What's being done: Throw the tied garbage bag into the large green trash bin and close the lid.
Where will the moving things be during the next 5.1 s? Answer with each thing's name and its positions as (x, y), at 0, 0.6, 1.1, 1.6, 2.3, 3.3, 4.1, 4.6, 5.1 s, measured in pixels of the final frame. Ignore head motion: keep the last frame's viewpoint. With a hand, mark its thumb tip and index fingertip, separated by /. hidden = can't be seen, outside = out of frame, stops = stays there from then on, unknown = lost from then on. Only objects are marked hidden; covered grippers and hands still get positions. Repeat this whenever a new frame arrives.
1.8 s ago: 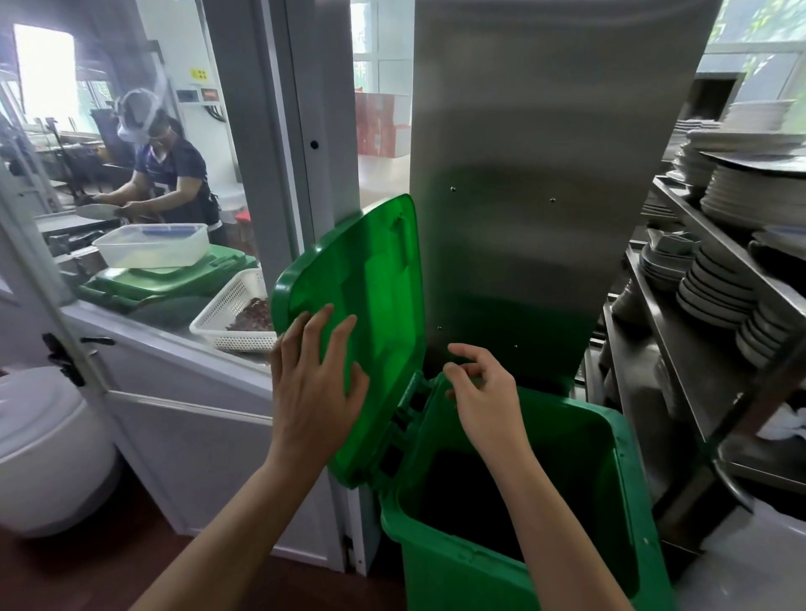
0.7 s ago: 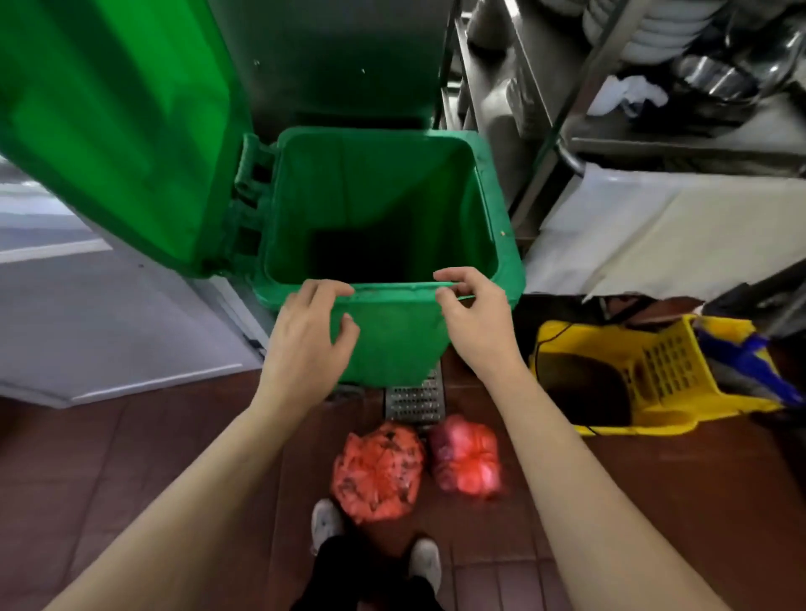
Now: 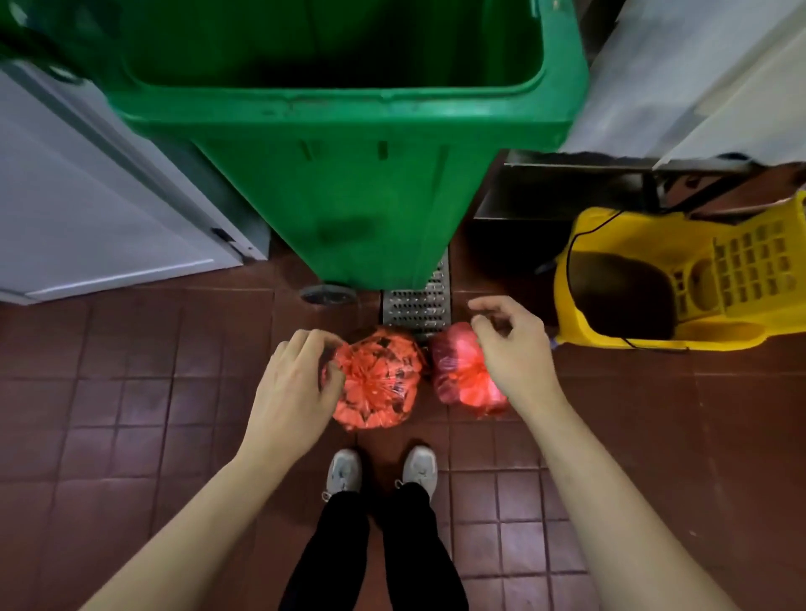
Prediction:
orange-red garbage bag with dark scraps: (375, 380) (375, 380) (375, 380) (376, 376) (378, 404) (406, 413) hidden outside outside
pinkish-red garbage bag: (463, 369) (463, 369) (463, 369) (465, 366) (469, 394) (726, 385) hidden outside outside
left hand: (330, 365)/(338, 347) (359, 403)/(364, 390) (373, 419)/(386, 393) (380, 392)/(375, 392) (389, 370)/(388, 378) (441, 141)/(441, 209) unknown
right hand: (478, 318)/(468, 307) (467, 377)/(461, 368) (451, 385)/(453, 371) (453, 381)/(456, 379) (493, 361)/(492, 371) outside unknown

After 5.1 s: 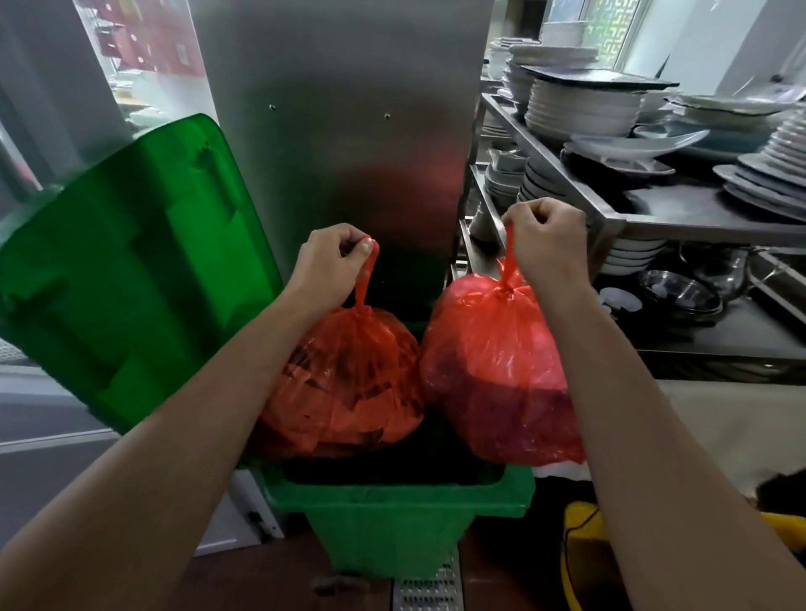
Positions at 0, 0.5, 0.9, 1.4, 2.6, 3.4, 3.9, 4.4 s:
green trash bin lid: (139, 271) (139, 271) (139, 271) (139, 271) (139, 271) (139, 271) (139, 271) (168, 293)
orange-red garbage bag with dark scraps: (343, 384) (364, 395) (366, 420) (365, 452) hidden hidden hidden hidden
pinkish-red garbage bag: (501, 372) (489, 374) (453, 391) (431, 404) (393, 479) (393, 479) hidden hidden
left hand: (367, 242)/(375, 249) (379, 297)/(388, 299) (369, 351)/(385, 351) (362, 397)/(368, 401) (350, 395)/(351, 384) (322, 368)/(321, 354) (195, 354)/(194, 335) (6, 331)/outside
right hand: (511, 209)/(500, 221) (485, 222)/(478, 233) (451, 257)/(445, 265) (431, 304)/(426, 310) (405, 386)/(401, 386) (369, 348)/(365, 342) (282, 334)/(280, 326) (232, 338)/(228, 326)

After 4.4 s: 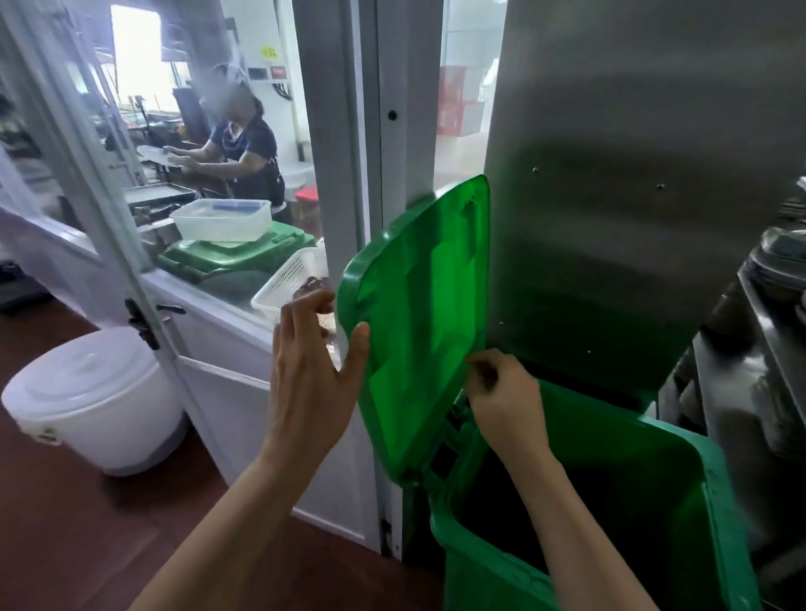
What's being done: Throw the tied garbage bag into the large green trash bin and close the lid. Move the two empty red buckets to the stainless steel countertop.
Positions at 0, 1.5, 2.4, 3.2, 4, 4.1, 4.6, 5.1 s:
green trash bin lid: (422, 315) (604, 444) (612, 499) (541, 449) (541, 449) (541, 449) hidden hidden
left hand: (363, 326)/(341, 305) (720, 597)/(757, 538) outside (582, 589)/(584, 566) outside outside outside outside
right hand: (471, 371)/(468, 359) outside outside (632, 553)/(619, 530) (141, 591)/(121, 579) outside outside outside

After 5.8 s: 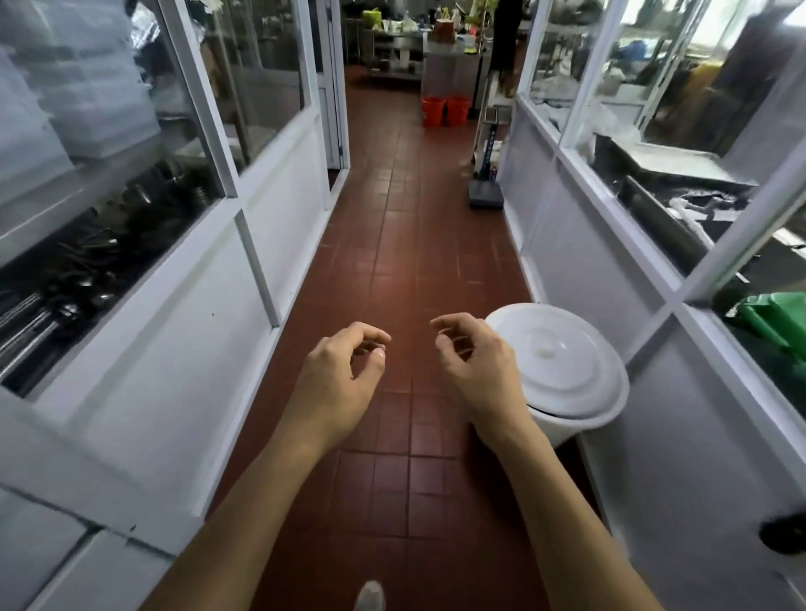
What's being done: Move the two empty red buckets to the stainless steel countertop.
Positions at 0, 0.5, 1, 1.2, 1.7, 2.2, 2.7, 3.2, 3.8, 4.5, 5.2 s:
left hand: (377, 346)/(388, 338) (359, 217)/(366, 212) (373, 144)/(378, 139) (373, 127)/(378, 124) (372, 94)/(376, 91) (381, 79)/(385, 77) (395, 61)/(398, 60) (393, 49)/(395, 48) (398, 42)/(400, 39) (404, 33)/(406, 32) (401, 28)/(403, 27)
right hand: (441, 331)/(430, 322) (405, 212)/(399, 206) (404, 143)/(399, 140) (404, 128)/(399, 125) (396, 95)/(393, 93) (401, 82)/(398, 80) (412, 64)/(410, 62) (407, 51)/(405, 49) (410, 43)/(408, 42) (415, 35)/(414, 33) (412, 29)/(410, 27)

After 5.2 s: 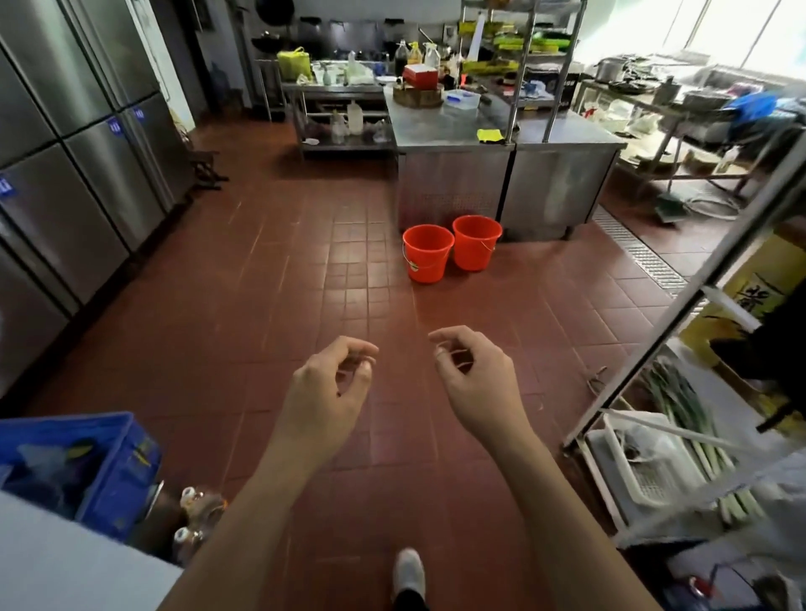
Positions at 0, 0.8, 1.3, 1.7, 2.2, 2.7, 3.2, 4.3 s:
left hand: (367, 357)/(378, 349) (364, 169)/(371, 165) (358, 127)/(363, 123) (370, 118)/(375, 114) (391, 104)/(395, 101) (404, 102)/(407, 100) (413, 118)/(416, 116) (418, 212)/(421, 209)
right hand: (439, 341)/(428, 333) (398, 169)/(393, 165) (382, 130)/(378, 125) (394, 115)/(391, 112) (414, 105)/(411, 103) (425, 104)/(424, 102) (434, 123)/(433, 121) (443, 222)/(446, 221)

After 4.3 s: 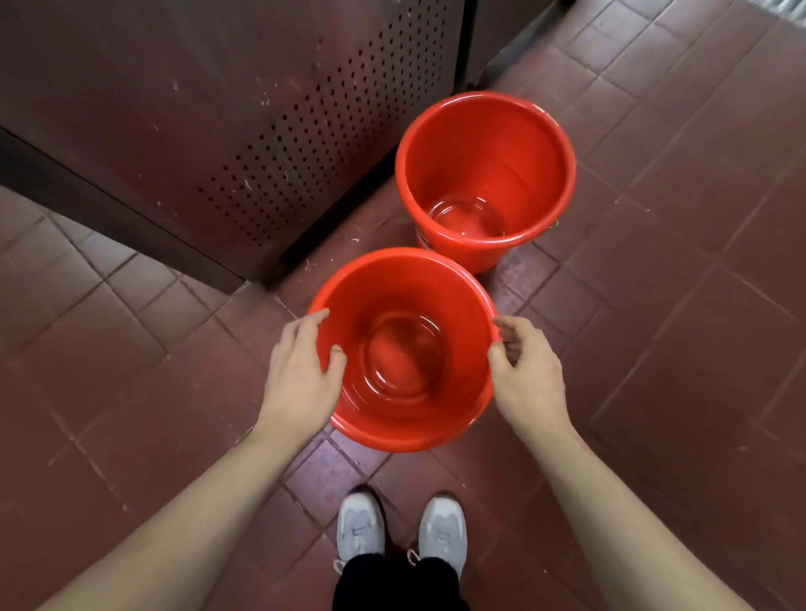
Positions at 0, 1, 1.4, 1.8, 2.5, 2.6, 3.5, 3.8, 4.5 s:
red plastic bucket: (401, 349) (403, 352) (407, 349) (399, 302) outside hidden hidden hidden hidden
left hand: (335, 351)/(327, 313) (347, 365)/(321, 332) (329, 348)/(327, 339) (284, 306)/(282, 282) unknown
right hand: (497, 344)/(494, 319) (486, 364)/(500, 333) (499, 363)/(506, 323) (536, 313)/(556, 270) unknown

